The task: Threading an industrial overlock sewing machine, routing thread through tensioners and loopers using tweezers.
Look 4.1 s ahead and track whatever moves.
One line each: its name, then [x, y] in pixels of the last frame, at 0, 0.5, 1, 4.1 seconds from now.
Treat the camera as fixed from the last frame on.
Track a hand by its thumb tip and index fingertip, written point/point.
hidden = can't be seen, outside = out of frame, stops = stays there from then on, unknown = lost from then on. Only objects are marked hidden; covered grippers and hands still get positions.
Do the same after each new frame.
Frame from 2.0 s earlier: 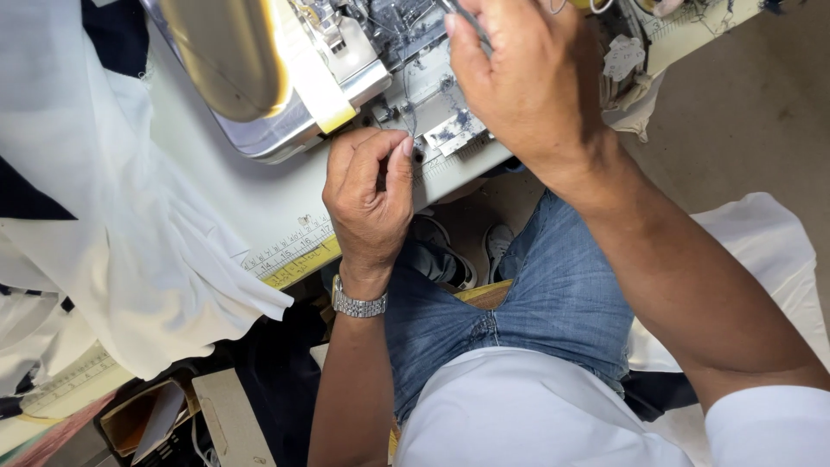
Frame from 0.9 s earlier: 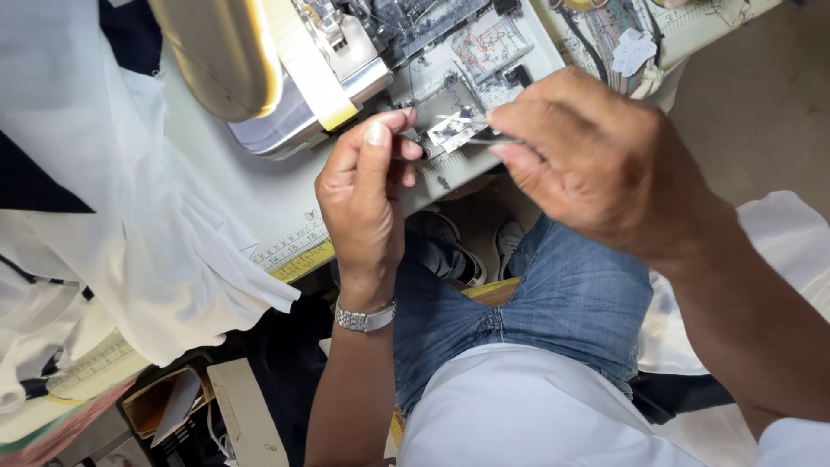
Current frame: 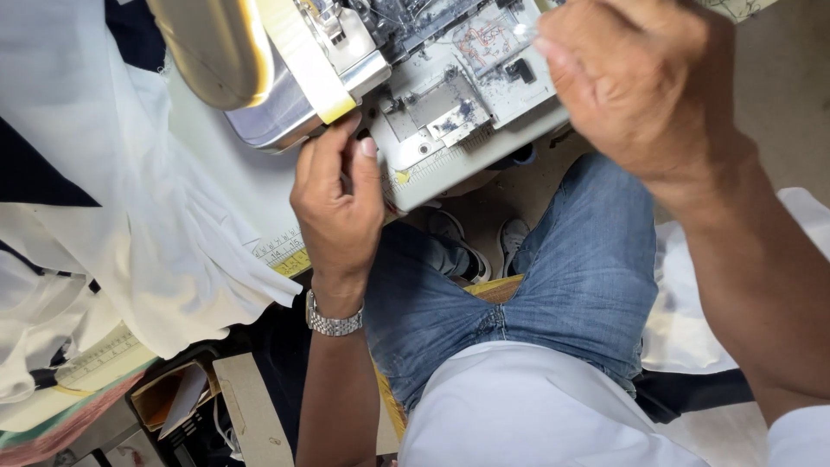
metal tweezers: [530, 32] [495, 15] [454, 7] [454, 42]
thin dark thread: [460, 45] [447, 42] [442, 41] [426, 49]
left hand: [365, 145]/[354, 118] [404, 127]/[385, 96] [385, 133]/[380, 122] [376, 135]/[377, 124]
right hand: [563, 20]/[565, 52] outside/[555, 39] outside/[530, 36] [479, 43]/[495, 49]

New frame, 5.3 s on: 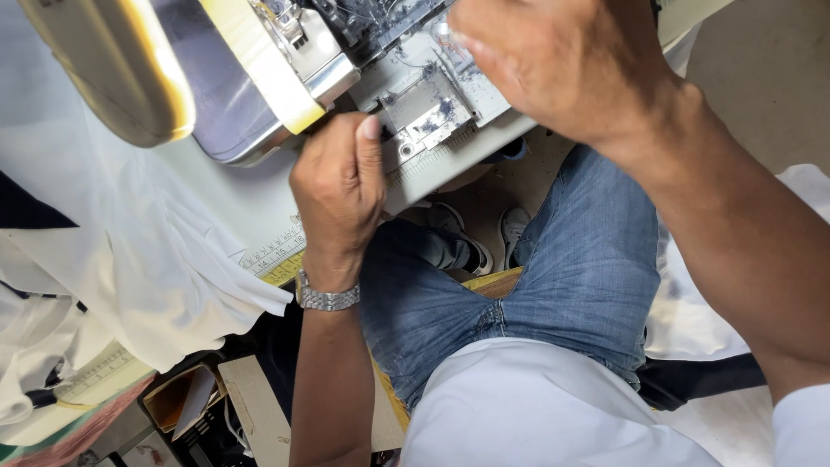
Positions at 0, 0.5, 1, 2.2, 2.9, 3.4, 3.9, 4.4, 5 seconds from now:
metal tweezers: hidden hidden hidden hidden hidden [447, 87] [453, 13] hidden hidden
thin dark thread: hidden hidden [412, 51] [414, 50] [414, 64] [414, 81] [421, 51] stops
left hand: [369, 123]/[371, 134] [357, 121]/[369, 125] [357, 120]/[369, 126] [357, 119]/[369, 126] [357, 121]/[369, 125] [405, 128]/[377, 91] [368, 115]/[373, 105] [374, 115]/[381, 108] [376, 115]/[383, 111]

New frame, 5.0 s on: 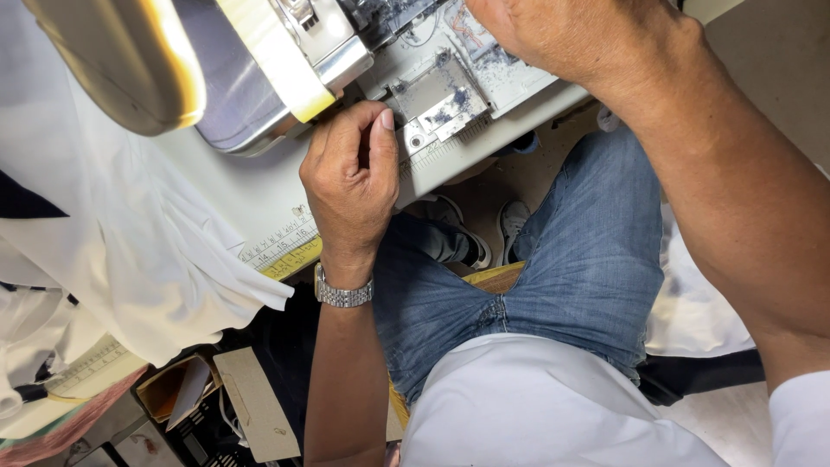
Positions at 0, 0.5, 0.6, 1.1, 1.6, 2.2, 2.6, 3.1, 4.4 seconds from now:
right hand: [513, 65]/[531, 77] [516, 73]/[535, 87] [518, 73]/[538, 89] [521, 76]/[541, 93] [526, 76]/[547, 95] [529, 82]/[552, 104] [532, 82]/[554, 106] [535, 81]/[557, 107] [492, 15]/[532, 67]

